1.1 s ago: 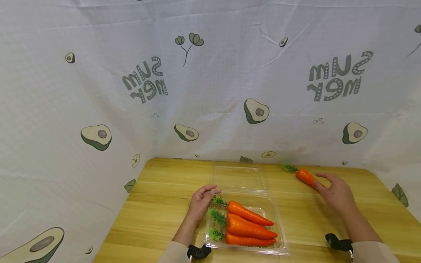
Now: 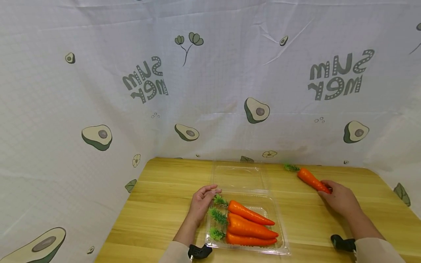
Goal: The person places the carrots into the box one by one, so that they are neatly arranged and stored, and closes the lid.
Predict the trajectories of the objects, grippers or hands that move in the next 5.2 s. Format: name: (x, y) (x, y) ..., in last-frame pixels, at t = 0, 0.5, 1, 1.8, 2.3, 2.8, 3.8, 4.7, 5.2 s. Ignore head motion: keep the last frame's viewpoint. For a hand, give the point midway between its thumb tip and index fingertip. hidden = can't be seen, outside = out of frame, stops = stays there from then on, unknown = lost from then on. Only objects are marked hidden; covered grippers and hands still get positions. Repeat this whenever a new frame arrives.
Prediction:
orange carrot with green top: (310, 179) (307, 175) (299, 172) (283, 174) (274, 178) (265, 187) (246, 210) (248, 215) (248, 215)
right hand: (330, 188) (327, 185) (319, 183) (302, 185) (293, 189) (284, 197) (264, 217) (269, 209) (282, 194)

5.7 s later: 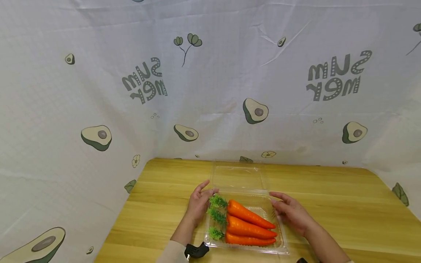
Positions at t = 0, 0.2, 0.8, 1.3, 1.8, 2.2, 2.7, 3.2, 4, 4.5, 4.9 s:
clear plastic box with hinged lid: (244, 215) (244, 214) (244, 215) (243, 216) (243, 216) (243, 217) (243, 214) (243, 201) (244, 196) (244, 200) (244, 201)
left hand: (218, 187) (219, 187) (220, 191) (219, 191) (219, 192) (219, 194) (218, 192) (219, 183) stops
right hand: (278, 198) (279, 198) (281, 195) (280, 196) (281, 197) (282, 199) (281, 198) (278, 187) (277, 181) stops

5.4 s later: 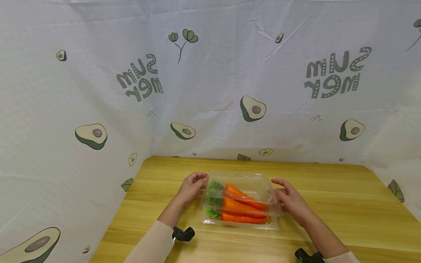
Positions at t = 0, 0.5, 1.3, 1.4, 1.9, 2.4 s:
clear plastic box with hinged lid: (241, 200) (240, 201) (238, 194) stops
left hand: (215, 178) (211, 191) (211, 197) stops
right hand: (281, 186) (285, 194) (281, 202) stops

